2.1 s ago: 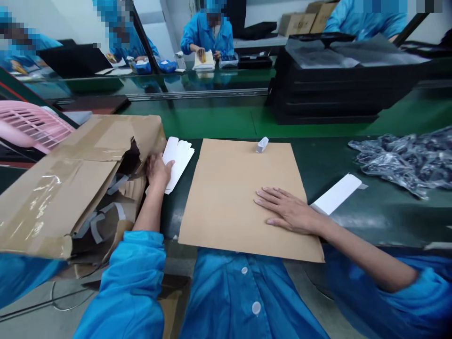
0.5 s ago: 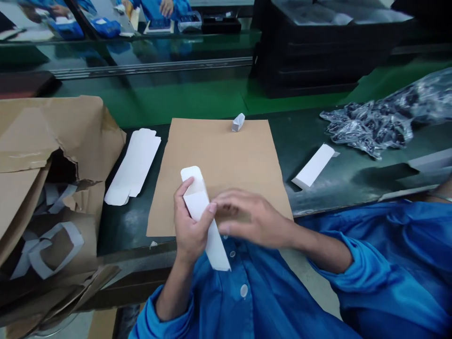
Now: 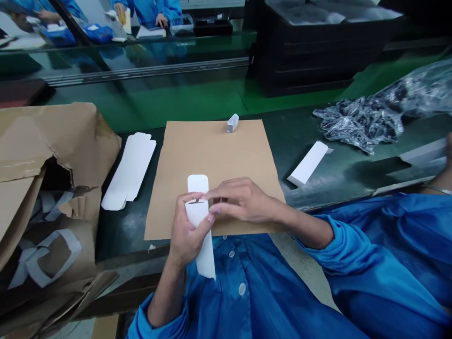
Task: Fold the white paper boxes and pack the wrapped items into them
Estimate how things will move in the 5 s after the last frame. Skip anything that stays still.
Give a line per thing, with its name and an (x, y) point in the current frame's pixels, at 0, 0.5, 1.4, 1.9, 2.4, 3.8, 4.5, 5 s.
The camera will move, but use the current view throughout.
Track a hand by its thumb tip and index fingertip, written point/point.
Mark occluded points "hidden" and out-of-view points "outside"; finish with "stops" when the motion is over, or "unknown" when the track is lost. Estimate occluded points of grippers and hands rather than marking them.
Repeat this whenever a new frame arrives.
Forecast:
white paper box: (201, 229) (204, 226) (205, 238) (198, 195) (195, 204) (179, 213) (323, 162) hidden
small wrapped item: (232, 123) (232, 123) (232, 123) (233, 126) (240, 161) (214, 192) hidden hidden
brown cardboard sheet: (215, 173) (215, 173) (215, 173) (215, 173) (215, 173) (215, 173) (214, 181) (199, 196)
left hand: (211, 210)/(197, 195) (217, 210)/(192, 190) (220, 215)/(199, 183) (171, 180)/(163, 169) (215, 213)/(230, 199) (207, 204)/(216, 190) (229, 244)/(229, 209) (243, 234)/(232, 202)
right hand: (211, 202)/(205, 196) (199, 199)/(198, 193) (212, 213)/(194, 208) (238, 121)/(232, 120) (244, 168)/(239, 158) (220, 196)/(213, 175) (330, 133)/(326, 127) (285, 171)/(278, 148)

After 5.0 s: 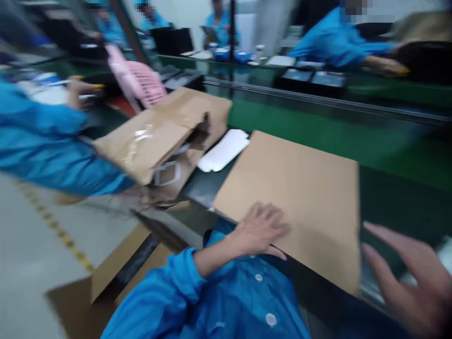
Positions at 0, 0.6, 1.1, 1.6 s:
brown cardboard sheet: (297, 200) (215, 328) stops
left hand: (291, 264)/(293, 229) (132, 315)/(127, 310) outside outside
right hand: (395, 243)/(400, 213) outside unknown

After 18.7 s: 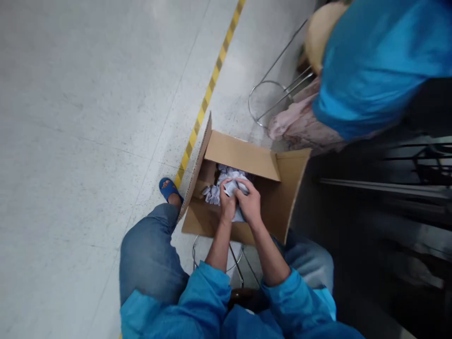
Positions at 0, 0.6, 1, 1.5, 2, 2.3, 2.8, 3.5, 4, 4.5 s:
bunch of wrapped items: (234, 186) hidden outside outside stops

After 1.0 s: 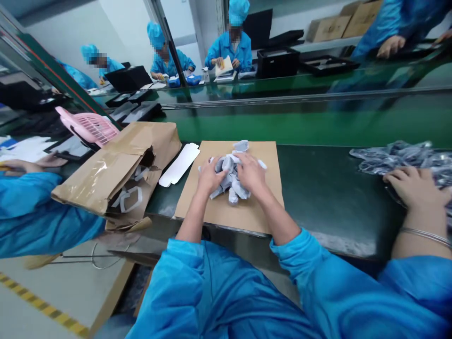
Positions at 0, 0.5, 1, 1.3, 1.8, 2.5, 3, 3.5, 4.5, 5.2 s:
small wrapped item: hidden (248, 130) (244, 127) (258, 148) (259, 166) stops
white paper box: (180, 164) (180, 164) (180, 164) (180, 164) (223, 175) (218, 217) (215, 224) (191, 210) (195, 238) (193, 238)
left hand: (225, 173)/(221, 158) (224, 202)/(212, 182) (241, 216)/(236, 193) (188, 178)/(186, 168) (190, 204)/(191, 191) (191, 205)/(196, 200) (189, 205)/(191, 206) (198, 212)/(177, 184) (201, 228)/(197, 211) (201, 231)/(192, 196)
right hand: (240, 166)/(231, 156) (257, 152)/(260, 146) (238, 125)/(240, 123) (251, 155)/(252, 139) (196, 195)/(205, 182) (213, 224)/(215, 199) (214, 222)/(211, 208) (191, 226)/(199, 200) (190, 209)/(193, 208) (191, 217)/(188, 212)

